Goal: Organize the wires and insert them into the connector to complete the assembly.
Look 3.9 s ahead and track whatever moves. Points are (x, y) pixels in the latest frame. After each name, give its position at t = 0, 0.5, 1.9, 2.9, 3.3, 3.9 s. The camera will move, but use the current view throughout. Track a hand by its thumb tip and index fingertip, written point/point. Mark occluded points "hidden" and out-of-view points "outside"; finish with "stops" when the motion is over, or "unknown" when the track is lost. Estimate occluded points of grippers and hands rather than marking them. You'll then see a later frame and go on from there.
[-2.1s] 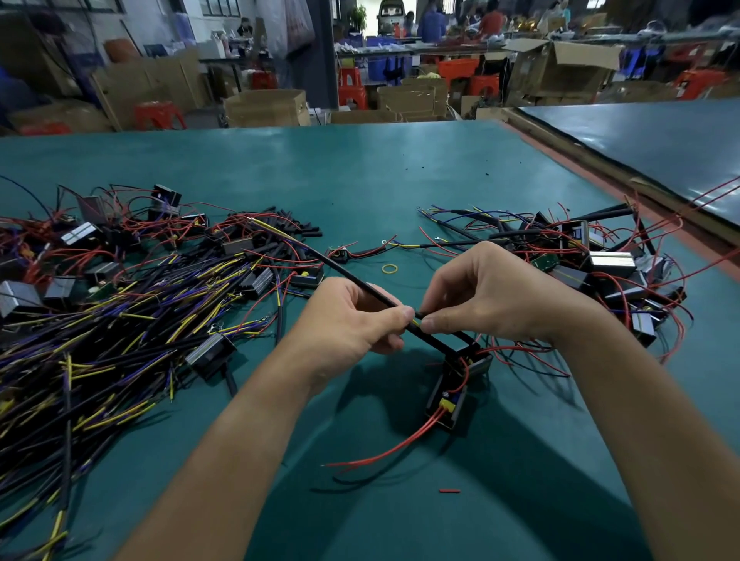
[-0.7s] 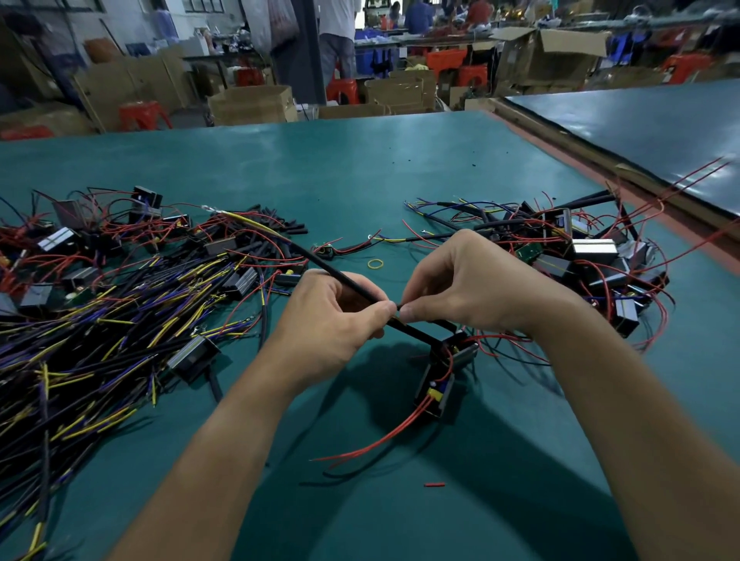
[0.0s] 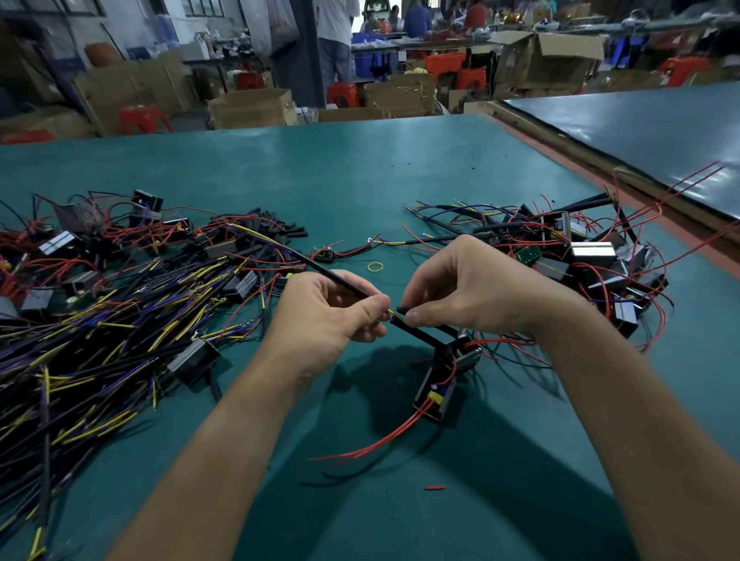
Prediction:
wire harness with long black cable and two modules: (443, 350) (442, 349) (414, 352) (401, 349) (390, 353) (387, 351)
left hand: (384, 301)/(379, 304) (390, 303)/(381, 296) (416, 312)/(419, 313) (402, 300)/(410, 305) (400, 294)/(407, 295) (390, 290)/(394, 284)
right hand: (401, 319)/(401, 314) (394, 310)/(394, 309) (405, 281)/(411, 272) (411, 267)/(417, 268) (407, 274)/(407, 278) (399, 284)/(402, 287)

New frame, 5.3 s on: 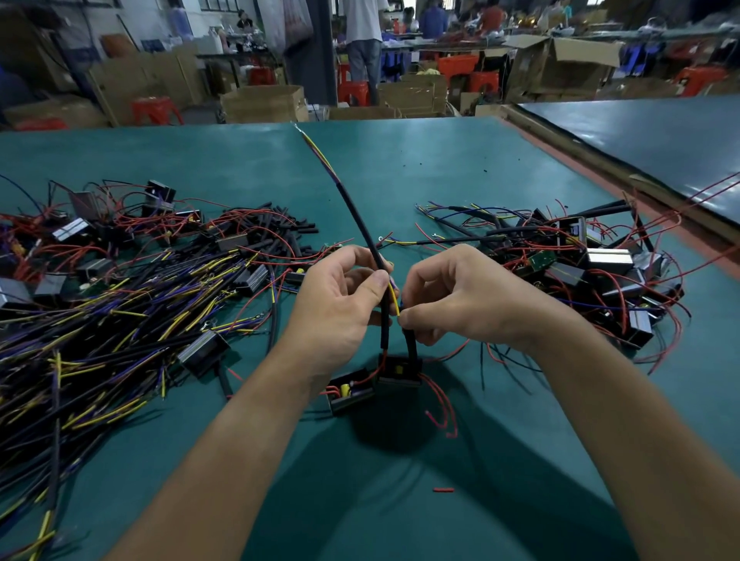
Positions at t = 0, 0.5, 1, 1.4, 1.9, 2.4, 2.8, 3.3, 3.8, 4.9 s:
wire harness with long black cable and two modules: (387, 361) (387, 360) (388, 361) (391, 362) (399, 366) (397, 363) (397, 365) (398, 366) (403, 371) (467, 256)
left hand: (382, 273)/(392, 272) (384, 271)/(394, 273) (389, 270)/(394, 274) (395, 276)/(397, 275) (397, 285)/(403, 284) (389, 281)/(395, 282) (388, 281)/(388, 270) (383, 284)/(387, 275) (387, 289)/(391, 286) (365, 258)/(354, 275)
right hand: (400, 319)/(411, 320) (400, 314)/(411, 317) (400, 311)/(413, 315) (397, 308)/(410, 312) (401, 309)/(412, 314) (395, 307)/(403, 312) (395, 310)/(403, 316) (395, 305)/(401, 306) (394, 301)/(403, 284) (480, 175)/(474, 180)

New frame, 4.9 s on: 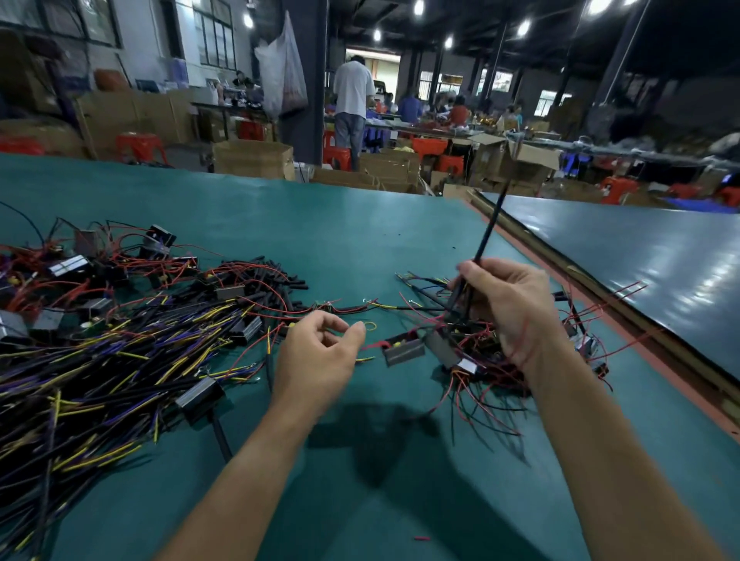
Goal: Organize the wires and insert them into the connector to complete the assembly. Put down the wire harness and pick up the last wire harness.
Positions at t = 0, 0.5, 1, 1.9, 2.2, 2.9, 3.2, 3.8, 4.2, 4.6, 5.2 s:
wire harness with long black cable and two modules: (445, 327) (485, 303) stops
small black module with red wires: (292, 332) (292, 332) (319, 313) (370, 277) (354, 341) (361, 349) (396, 311) stops
pair of black modules with red and black wires: (10, 327) (10, 327) (10, 327) (10, 327) (10, 327) (10, 327) (10, 327) (10, 327) (56, 304) (96, 284) (291, 251)
left hand: (364, 324)/(351, 336) (369, 340)/(355, 346) (351, 378)/(348, 359) (315, 328)/(294, 324) (336, 316)/(349, 326) (361, 358)/(350, 344) (321, 342)/(295, 316) (143, 283)/(126, 244) (82, 311)/(82, 312) (103, 285)/(83, 270) (287, 264)/(289, 233)
right hand: (460, 266)/(456, 270) (465, 215)/(461, 212) (268, 324)/(273, 321) (364, 254)/(369, 277) (349, 307)/(355, 338) (378, 309)/(385, 324) (421, 289)/(426, 288) (354, 351)/(347, 342) (340, 367)/(331, 366) (345, 365)/(335, 367) (345, 329)/(334, 351)

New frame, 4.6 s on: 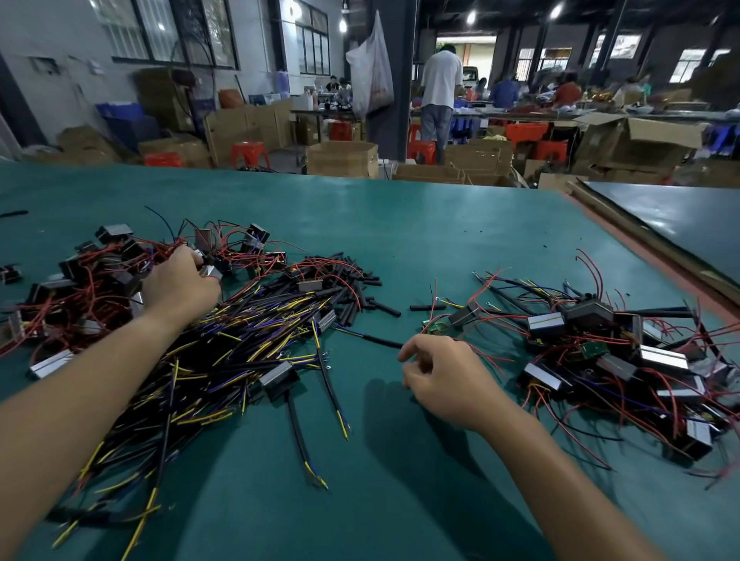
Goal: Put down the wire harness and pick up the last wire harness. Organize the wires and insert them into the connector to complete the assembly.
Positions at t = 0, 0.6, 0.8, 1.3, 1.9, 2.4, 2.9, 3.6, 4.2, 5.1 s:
pair of black modules with red and black wires: (208, 275) (360, 253) (432, 327) (466, 345) (452, 435) (470, 437) (464, 435) (435, 420) (433, 419) (404, 423)
left hand: (213, 276)/(199, 264) (357, 265)/(360, 235) (429, 340)/(438, 307) (360, 316)/(353, 296) (416, 337)/(426, 337) (430, 350)/(425, 343) (421, 336)/(429, 329) (420, 335)/(417, 333) (422, 334)/(429, 331) (439, 394)/(444, 364)
right hand: (411, 365)/(400, 366) (412, 330)/(400, 351) (426, 308)/(394, 322) (440, 327)/(438, 331) (434, 364)/(437, 368) (443, 342)/(432, 345) (442, 338)/(436, 337) (444, 359)/(447, 358) (438, 348)/(443, 352) (403, 291)/(400, 295)

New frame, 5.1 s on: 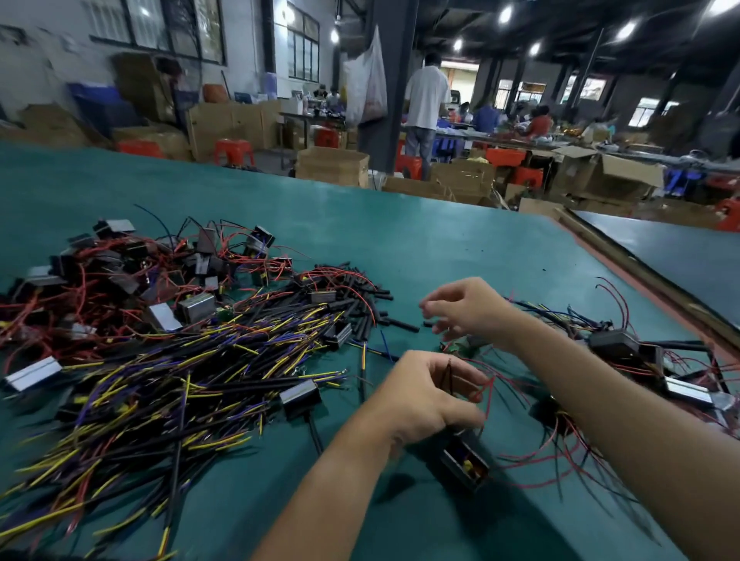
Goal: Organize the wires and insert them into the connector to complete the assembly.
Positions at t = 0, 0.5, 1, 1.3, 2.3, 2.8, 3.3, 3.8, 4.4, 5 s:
pair of black modules with red and black wires: (460, 457) (455, 445) (447, 446) (452, 446) (459, 452) (457, 457) (456, 456) stops
short black sleeve tube: hidden hidden (495, 330) (513, 332) (523, 351) (532, 339) (514, 347) (502, 361) (481, 381) (472, 389)
left hand: (481, 422)/(488, 390) (466, 366)/(464, 376) (453, 349)/(464, 355) (469, 364)/(478, 357) (492, 385)/(490, 379) (487, 381)/(486, 378) (480, 378)/(483, 375) (465, 408)/(462, 374) (461, 424)/(463, 389) (462, 415)/(466, 392)
right hand: (428, 309)/(424, 313) (388, 312)/(380, 315) (487, 344)/(485, 342) (502, 337)/(501, 339) (486, 360)/(497, 373) (516, 326)/(511, 334) (506, 336)/(504, 349) (492, 353)/(490, 366) (480, 371)/(485, 381) (485, 368)/(491, 375)

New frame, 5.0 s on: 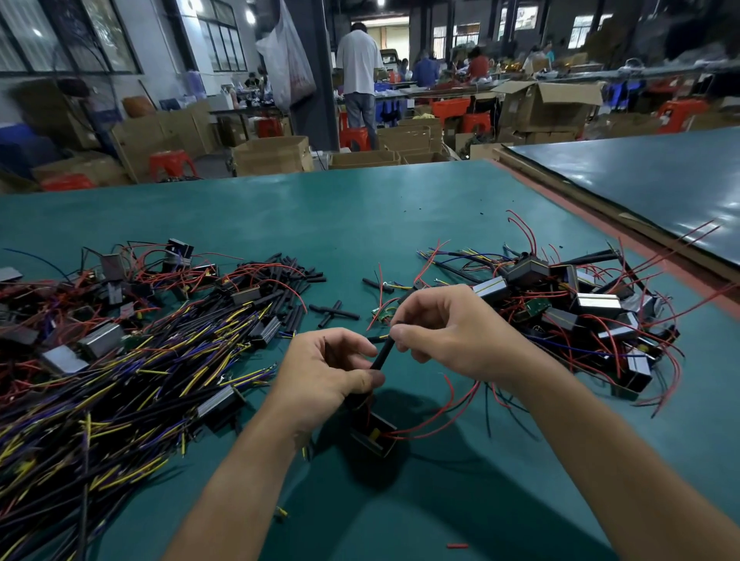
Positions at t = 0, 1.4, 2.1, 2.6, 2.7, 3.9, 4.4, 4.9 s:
pair of black modules with red and black wires: (371, 426) (368, 438) (366, 431) (366, 431) (366, 432) (407, 392) (398, 410) (399, 414)
short black sleeve tube: (382, 355) (371, 368) (377, 358) (378, 358) (378, 359) (407, 341) (403, 350) (401, 354)
left hand: (381, 382)/(377, 359) (393, 397)/(394, 363) (392, 372)/(382, 362) (393, 371)/(382, 360) (393, 372)/(381, 361) (291, 343)/(296, 319) (323, 315)/(318, 329) (316, 330)/(306, 313)
right hand: (389, 331)/(394, 337) (377, 353)/(387, 357) (387, 334)/(390, 344) (386, 334)/(389, 343) (385, 334)/(388, 343) (416, 300)/(422, 312) (409, 307)/(417, 319) (394, 308)/(395, 316)

